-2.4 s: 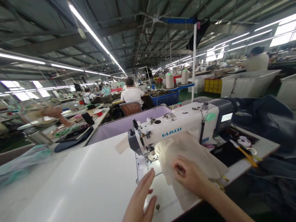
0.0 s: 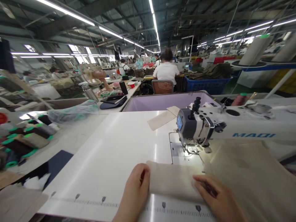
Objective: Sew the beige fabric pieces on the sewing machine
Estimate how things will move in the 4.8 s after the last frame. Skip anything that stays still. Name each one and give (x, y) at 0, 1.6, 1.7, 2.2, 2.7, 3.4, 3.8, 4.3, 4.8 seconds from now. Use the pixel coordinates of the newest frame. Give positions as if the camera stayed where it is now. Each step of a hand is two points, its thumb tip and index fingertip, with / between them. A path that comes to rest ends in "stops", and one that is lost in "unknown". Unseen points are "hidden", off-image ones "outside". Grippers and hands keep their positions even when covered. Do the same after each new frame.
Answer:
beige fabric piece: (172, 181) (174, 182) (172, 182) (172, 180) (174, 181) (176, 153) (176, 151) (176, 150) (174, 147)
small thread snips: (209, 189) hidden (209, 190) (209, 187) (202, 186) (190, 180) (189, 175) (189, 174) (190, 177)
left hand: (149, 170)/(151, 175) (149, 170)/(154, 173) (150, 170)/(153, 174) (151, 174)/(151, 171) (151, 173)/(158, 169) (178, 147)/(181, 142) (178, 144)/(181, 139) (178, 143)/(181, 138) (183, 163)/(187, 164)

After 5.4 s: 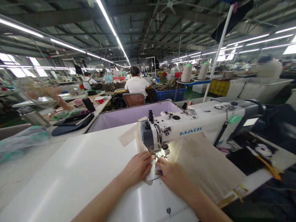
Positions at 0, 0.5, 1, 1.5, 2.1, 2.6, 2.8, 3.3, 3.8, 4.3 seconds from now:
beige fabric piece: (144, 154) (129, 174) (134, 182) (132, 165) (130, 159) (134, 169) (147, 182) (136, 184) (132, 174) (132, 174)
small thread snips: (160, 173) (165, 184) (165, 189) (160, 170) (161, 182) (163, 179) (170, 179) (166, 200) (163, 186) (164, 185)
left hand: (152, 165)/(158, 161) (155, 178)/(158, 175) (156, 189)/(161, 178) (153, 167)/(155, 165) (152, 163)/(156, 159) (143, 161)/(150, 160) (133, 167)/(133, 168) (141, 179)/(143, 179) (155, 172)/(158, 163) (156, 170)/(159, 161)
right hand: (162, 173)/(157, 170) (167, 186)/(158, 174) (170, 191)/(159, 182) (162, 171)/(156, 168) (163, 183)/(156, 174) (163, 179)/(158, 174) (167, 178)/(161, 172) (173, 203)/(162, 197) (168, 187)/(158, 182) (168, 186)/(159, 182)

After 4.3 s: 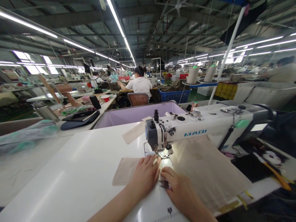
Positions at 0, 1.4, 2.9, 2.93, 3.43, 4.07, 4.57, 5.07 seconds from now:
beige fabric piece: (134, 171) (137, 154) (156, 185) (156, 183) (156, 183) (157, 197) (142, 171) (139, 142)
small thread snips: (165, 184) (162, 171) (163, 173) (163, 171) (164, 180) (169, 185) stops
left hand: (158, 169)/(162, 160) (156, 164)/(159, 165) (155, 165)/(158, 165) (155, 164)/(158, 164) (154, 167)/(155, 154) (156, 190)/(159, 170) (143, 189)/(147, 174) (143, 143)/(145, 139)
right hand: (169, 185)/(160, 180) (166, 172)/(157, 167) (166, 173)/(159, 170) (166, 172)/(159, 170) (169, 182)/(158, 172) (172, 186)/(163, 178) (171, 187)/(162, 178) (171, 185)/(165, 180)

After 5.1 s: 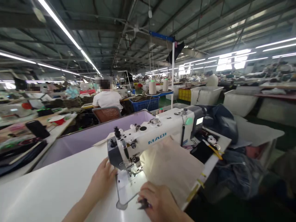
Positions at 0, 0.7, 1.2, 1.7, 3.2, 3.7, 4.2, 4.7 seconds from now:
beige fabric piece: hidden (171, 165) (167, 171) (168, 179) (124, 219) (124, 215) outside outside
small thread snips: (144, 204) (162, 183) (171, 183) (173, 179) outside (151, 189) (156, 194) (155, 200)
left hand: (113, 167)/(115, 161) (114, 198)/(116, 186) (114, 198)/(117, 187) (114, 198)/(117, 187) outside outside outside outside
right hand: (147, 204)/(140, 202) (161, 184)/(161, 185) (165, 182)/(168, 191) (168, 179)/(172, 187) outside (142, 194)/(145, 188) (148, 197)/(155, 196) (143, 204)/(144, 209)

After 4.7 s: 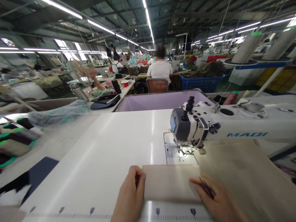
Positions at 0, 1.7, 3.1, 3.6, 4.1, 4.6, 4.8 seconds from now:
beige fabric piece: (169, 183) (172, 184) (169, 182) (168, 162) (170, 153) (170, 151) (170, 150)
small thread snips: (207, 187) hidden (203, 183) (184, 181) (182, 176) (182, 174) (182, 172)
left hand: (143, 173)/(143, 179) (147, 170)/(152, 171) (147, 176)/(150, 169) (167, 152)/(165, 142) (174, 144)/(175, 140) (173, 143)/(174, 141) (173, 142)/(173, 140)

